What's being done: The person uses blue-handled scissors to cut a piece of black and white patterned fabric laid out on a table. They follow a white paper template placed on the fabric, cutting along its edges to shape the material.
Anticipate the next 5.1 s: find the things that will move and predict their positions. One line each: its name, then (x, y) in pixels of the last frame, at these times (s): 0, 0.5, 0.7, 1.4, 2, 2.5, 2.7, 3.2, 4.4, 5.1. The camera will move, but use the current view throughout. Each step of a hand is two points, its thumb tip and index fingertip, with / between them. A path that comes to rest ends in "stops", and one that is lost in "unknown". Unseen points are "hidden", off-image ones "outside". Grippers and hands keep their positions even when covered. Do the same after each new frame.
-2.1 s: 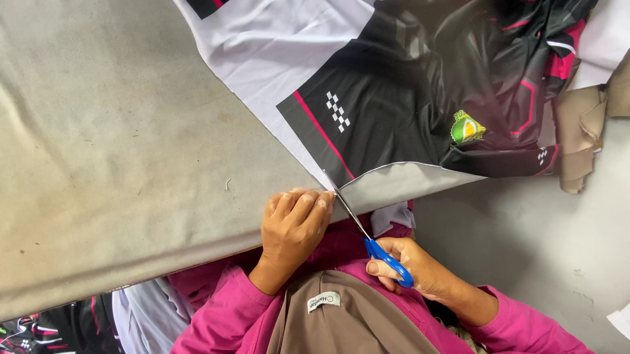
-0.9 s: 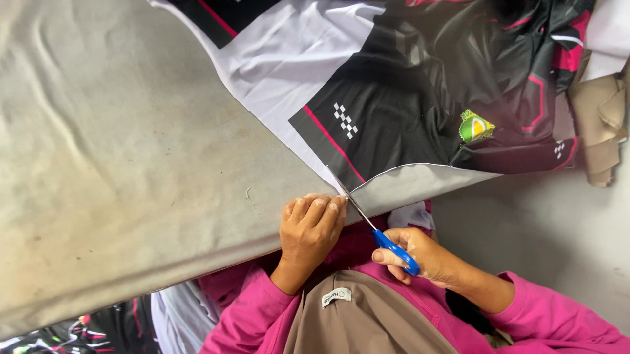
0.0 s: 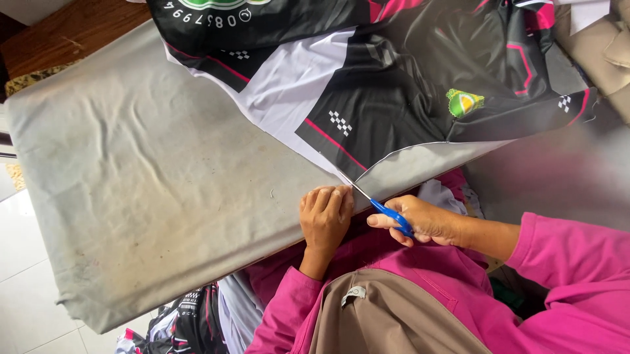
blue-handled scissors: (373, 202) (373, 201) (373, 201) (364, 192) (365, 191) (437, 176) (477, 83) (485, 75) (481, 70) (478, 73)
black, white and pink printed fabric: (394, 69) (395, 69) (394, 67) (372, 60) (367, 58) (377, 54) (384, 47) (379, 34) (365, 26) (371, 24)
left hand: (348, 190)/(346, 189) (347, 190)/(346, 191) (346, 191)/(346, 191) (344, 188)/(342, 187) (341, 187)/(340, 186) (327, 173)/(324, 172) (305, 101)/(301, 82) (298, 89)/(294, 64) (298, 83)/(290, 56) (296, 84)/(291, 54)
right hand: (366, 222)/(387, 226) (367, 225)/(387, 227) (366, 224)/(387, 228) (358, 215)/(380, 219) (359, 215)/(384, 217) (422, 205)/(432, 193) (459, 123)/(487, 105) (462, 104)/(499, 88) (461, 99)/(494, 82) (461, 104)/(495, 87)

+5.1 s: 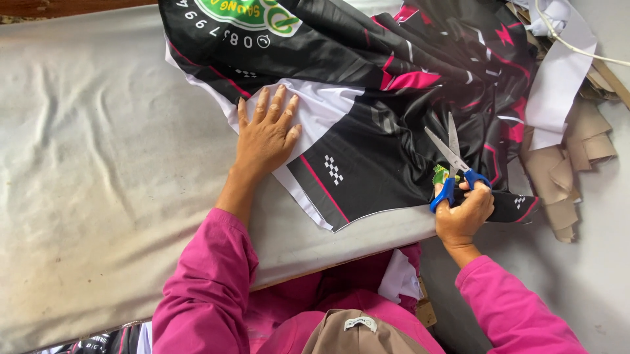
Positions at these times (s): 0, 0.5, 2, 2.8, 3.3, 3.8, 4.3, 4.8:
blue-handled scissors: (457, 164) (456, 163) (465, 170) (341, 252) (329, 238) (330, 235) (329, 234) (324, 226)
black, white and pink printed fabric: (384, 100) (380, 101) (376, 99) (363, 99) (364, 100) stops
left hand: (296, 127)/(298, 97) (290, 127)/(290, 99) (284, 131)/(286, 105) (281, 172)/(273, 157) (291, 195)/(289, 195) stops
right hand: (437, 185)/(468, 181) (437, 184)/(466, 182) (439, 185)/(475, 181) (344, 275)/(347, 290) (327, 263)/(333, 275) (325, 261)/(334, 270) (323, 263)/(335, 271) (319, 253)/(331, 262)

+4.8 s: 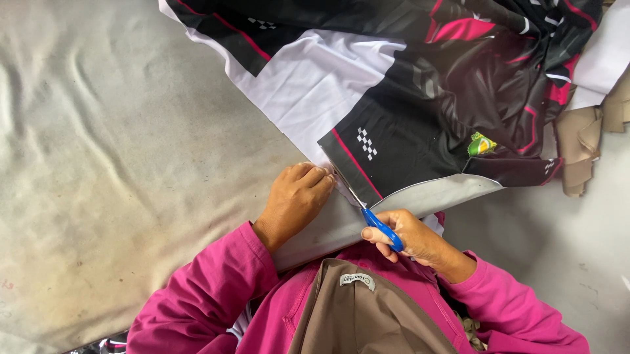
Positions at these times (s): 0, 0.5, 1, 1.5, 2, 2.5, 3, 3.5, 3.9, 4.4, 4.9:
blue-handled scissors: (363, 207) (362, 204) (359, 201) (369, 211) (466, 147) (558, 121) (555, 122) (560, 3) (456, 95) (477, 128) (476, 136)
black, white and pink printed fabric: (418, 74) (417, 73) (415, 70) (423, 72) (431, 72) (394, 86) (377, 71) (348, 37) (386, 67) (386, 79) (386, 86)
left hand: (329, 180)/(330, 181) (329, 181)/(328, 182) (327, 183)/(329, 181) (331, 182)/(329, 182) (337, 111)/(338, 115) (262, 179)/(240, 172) (370, 21)/outside outside (334, 203)/(335, 198) (298, 224)/(301, 221) (423, 240)/(427, 232)
right hand: (361, 236)/(372, 243) (359, 233)/(369, 240) (356, 228)/(368, 237) (366, 237)/(377, 247) (451, 176)/(465, 180) (534, 154)/(548, 156) (533, 155)/(542, 157) (532, 46)/(553, 40) (452, 130)/(471, 120) (469, 163)/(487, 153) (464, 168)/(485, 158)

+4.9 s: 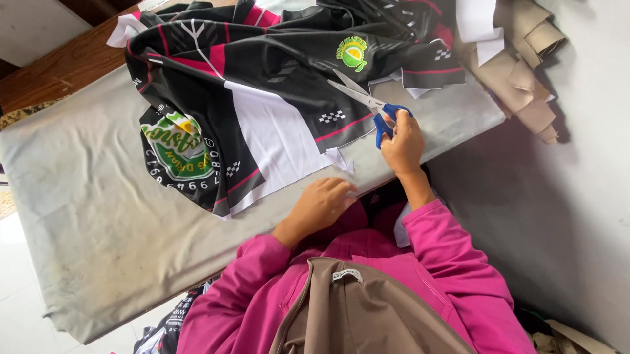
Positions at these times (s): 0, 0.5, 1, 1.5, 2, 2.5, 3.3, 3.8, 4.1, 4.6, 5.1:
blue-handled scissors: (374, 104) (361, 106) (318, 165) (345, 137) (347, 140) (365, 128) (327, 190) (340, 178) (340, 112) (339, 97) (366, 197)
black, white and pink printed fabric: (281, 88) (279, 88) (277, 96) (273, 99) (276, 105) (278, 102) (270, 118) (267, 119) (267, 116) (272, 91) (269, 107)
left hand: (352, 198)/(353, 191) (264, 204)/(263, 204) (260, 201)/(258, 198) (268, 225)/(261, 217) (252, 230)/(254, 230) (258, 129)/(238, 109) (271, 227)/(265, 218) (250, 227)/(253, 223) (259, 144)/(252, 133) (278, 125)/(256, 100) (277, 133)/(258, 111)
right hand: (383, 134)/(387, 118) (380, 126)/(380, 119) (345, 173)/(346, 165) (370, 156)/(369, 143) (369, 153)/(368, 148) (375, 146)/(380, 144) (335, 199)/(343, 194) (343, 191)/(350, 190) (343, 138)/(357, 132) (344, 115)/(360, 106) (368, 225)/(379, 217)

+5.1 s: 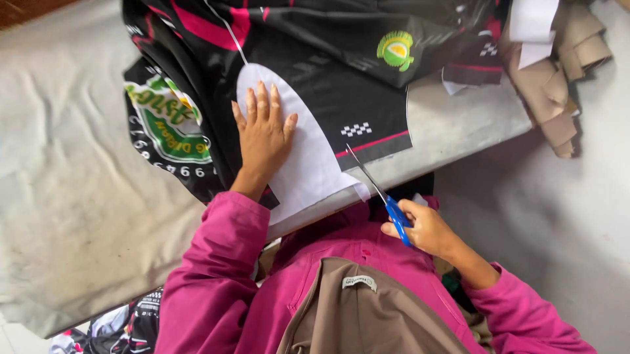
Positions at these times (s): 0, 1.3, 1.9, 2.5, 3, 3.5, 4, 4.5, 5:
blue-handled scissors: (383, 197) (358, 213) (356, 215) (349, 207) (346, 203) (347, 200) (340, 185) (344, 187) (342, 177)
black, white and pink printed fabric: (290, 84) (267, 103) (263, 106) (262, 109) (262, 110) (263, 109) stops
right hand: (384, 227)/(394, 219) (356, 237)/(368, 248) (352, 239)/(369, 247) (347, 229)/(351, 240) (343, 226)/(353, 240) (344, 224)/(356, 236) (339, 207)/(350, 217) (341, 210)/(359, 218) (340, 199)/(349, 208)

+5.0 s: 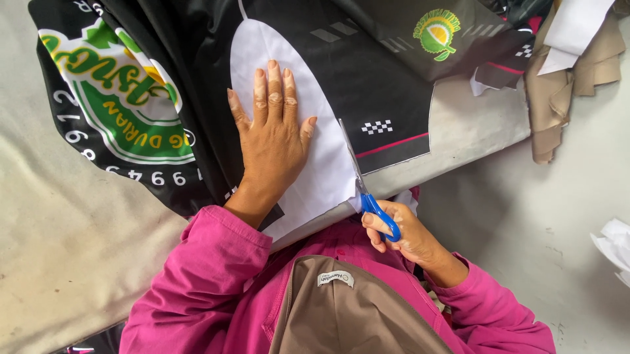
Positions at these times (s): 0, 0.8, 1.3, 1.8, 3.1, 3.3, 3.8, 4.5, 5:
blue-handled scissors: (363, 189) (360, 176) (361, 169) (360, 161) (350, 135) (348, 128) (351, 120) (345, 107) (342, 96)
black, white and pink printed fabric: (281, 93) (281, 93) (281, 88) (281, 84) (279, 73) (279, 72) (278, 66) (277, 60) (276, 56)
right hand: (363, 216)/(369, 225) (361, 205)/(366, 213) (362, 197)/(377, 205) (360, 189)/(377, 198) (354, 162)/(361, 172) (351, 157)/(359, 168) (356, 149)/(363, 158) (351, 134)/(357, 145) (349, 126)/(356, 135)

